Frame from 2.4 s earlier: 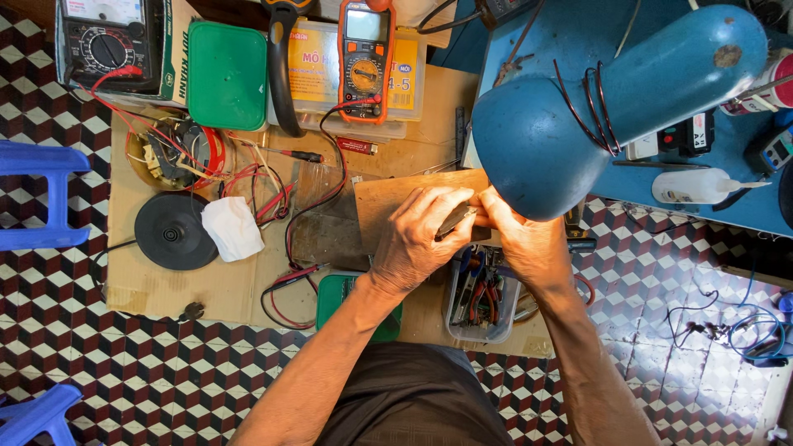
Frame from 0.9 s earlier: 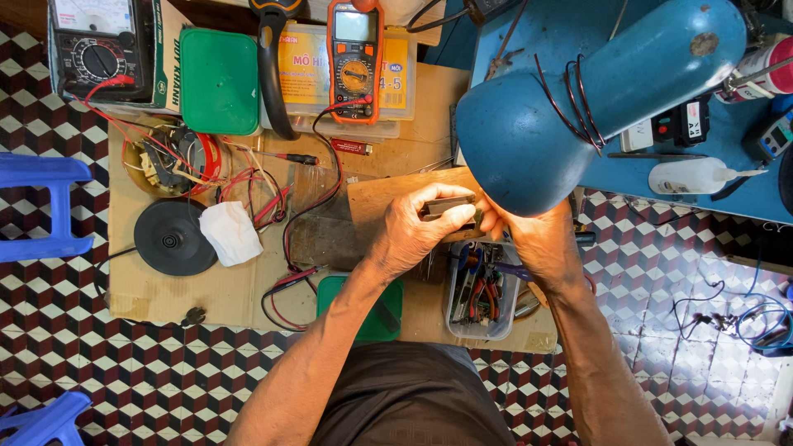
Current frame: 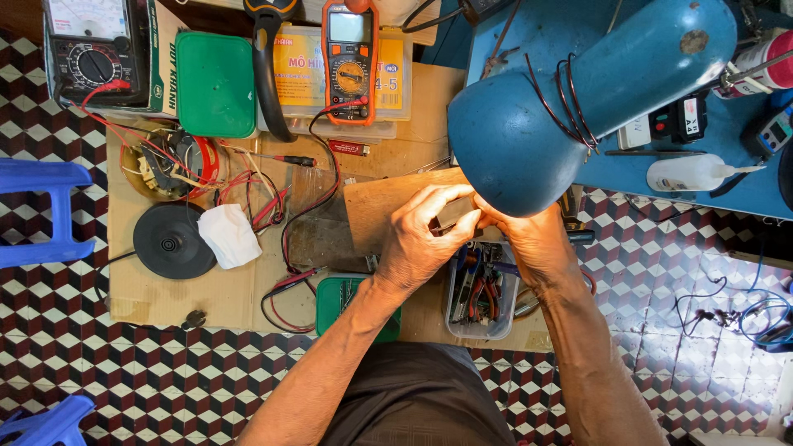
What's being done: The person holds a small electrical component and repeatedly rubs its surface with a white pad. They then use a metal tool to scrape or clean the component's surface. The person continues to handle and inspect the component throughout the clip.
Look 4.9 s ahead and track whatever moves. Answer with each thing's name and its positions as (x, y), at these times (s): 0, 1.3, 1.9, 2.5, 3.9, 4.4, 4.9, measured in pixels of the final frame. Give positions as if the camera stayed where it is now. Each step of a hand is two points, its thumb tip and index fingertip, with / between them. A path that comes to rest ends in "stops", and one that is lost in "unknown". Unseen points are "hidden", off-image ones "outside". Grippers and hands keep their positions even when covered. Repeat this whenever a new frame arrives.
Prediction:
left hand: (473, 214)/(468, 188) (440, 192)/(443, 177) (438, 188)/(441, 173) (437, 189)/(443, 174) (441, 183)/(447, 177) stops
right hand: (483, 198)/(480, 188) (453, 209)/(467, 186) (450, 210)/(461, 187) (444, 214)/(458, 189) (466, 208)/(466, 191) (467, 210)/(469, 194) (459, 211)/(461, 184)

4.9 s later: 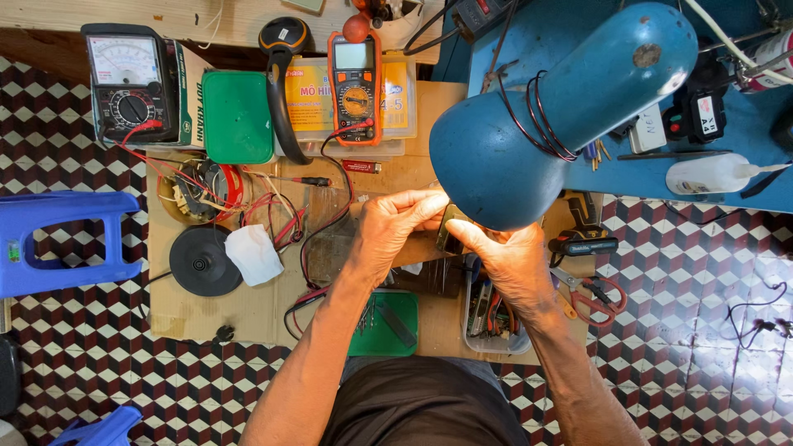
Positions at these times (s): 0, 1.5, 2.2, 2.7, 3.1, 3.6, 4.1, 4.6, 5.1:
right hand: (454, 227)/(458, 200) (446, 229)/(456, 226) (444, 229)/(455, 225) (446, 230)/(453, 213) (446, 230)/(455, 223) (446, 234)/(451, 212) stops

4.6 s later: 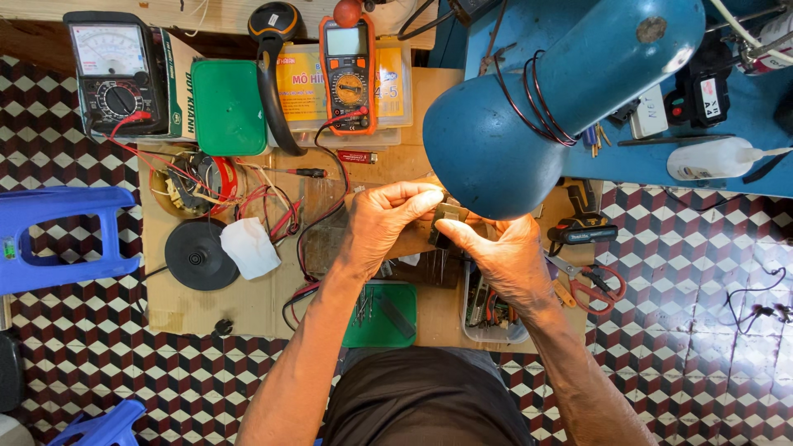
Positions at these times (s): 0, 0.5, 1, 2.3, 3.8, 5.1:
left hand: (429, 198)/(438, 192) (431, 198)/(439, 192) (431, 199)/(439, 191) (428, 200)/(436, 195) (454, 228)/(448, 193) (429, 207)/(452, 194)
right hand: (445, 227)/(447, 200) (445, 228)/(449, 202) (445, 228)/(451, 201) (441, 231)/(454, 209) (442, 226)/(463, 203) (458, 224)/(469, 195)

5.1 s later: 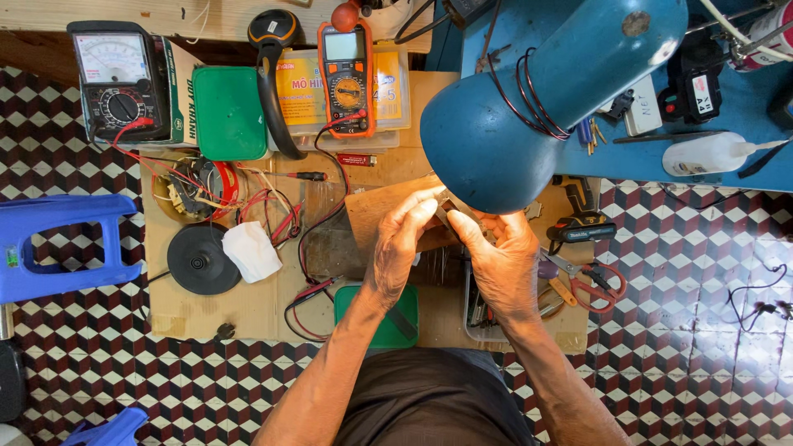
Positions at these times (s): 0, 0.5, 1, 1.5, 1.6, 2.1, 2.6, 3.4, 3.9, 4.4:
small rectangular metal component: (449, 216) (448, 223) (436, 214) (435, 216) (435, 216) (435, 217) (437, 219) (436, 222) (419, 219) (419, 226)
left hand: (429, 203)/(451, 191) (443, 199)/(451, 187) (447, 200)/(444, 189) (448, 206)/(445, 191) (448, 206)/(444, 191) (448, 211)/(443, 193) (450, 215)/(448, 193) (451, 217)/(448, 195) (415, 204)/(422, 196) (412, 212)/(423, 198)
right hand: (457, 219)/(468, 190) (455, 212)/(461, 189) (464, 203)/(459, 196) (459, 201)/(458, 195) (459, 201)/(457, 196) (460, 198)/(460, 196) (461, 198)/(460, 192) (460, 200)/(460, 197) (573, 281)/(588, 259) (449, 307)/(453, 292)

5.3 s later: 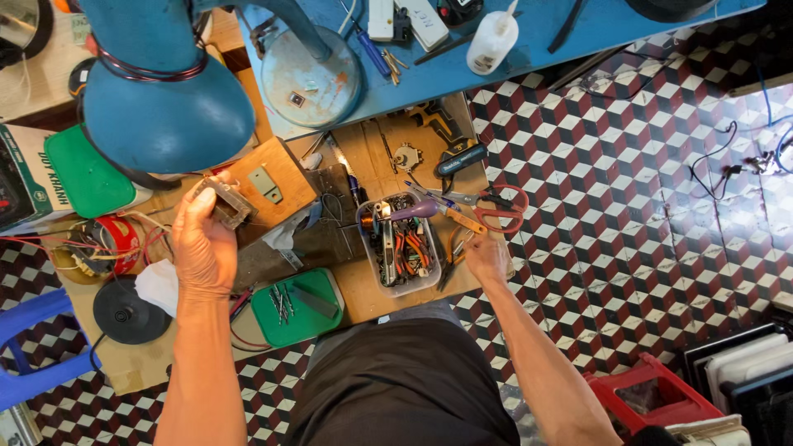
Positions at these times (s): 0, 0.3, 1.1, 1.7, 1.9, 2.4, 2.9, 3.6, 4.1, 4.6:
small rectangular metal component: (227, 202) (225, 202) (227, 201) (225, 191) (222, 188) (237, 196) (241, 214) (250, 211) (248, 230) (233, 234)
clear plastic tub of hand tools: (399, 243) (399, 243) (399, 243) (390, 241) (393, 254) (392, 264) (391, 262) (385, 287) stops
left hand: (206, 195)/(212, 178) (203, 193)/(208, 177) (206, 194)/(215, 176) (205, 179)/(218, 166) (202, 180)/(214, 167) (221, 186)/(235, 171) (232, 203)/(241, 189) (237, 202)/(244, 189) (240, 221)/(248, 209) (225, 230)/(234, 220)
right hand: (460, 240)/(469, 239) (449, 252)/(462, 251) (437, 251)/(432, 254) (428, 250)/(432, 246) (435, 264)/(433, 251) (430, 279)/(428, 264) (429, 270)/(428, 258) (459, 248)/(462, 254) (440, 240)/(440, 246) (368, 180)/(375, 174)

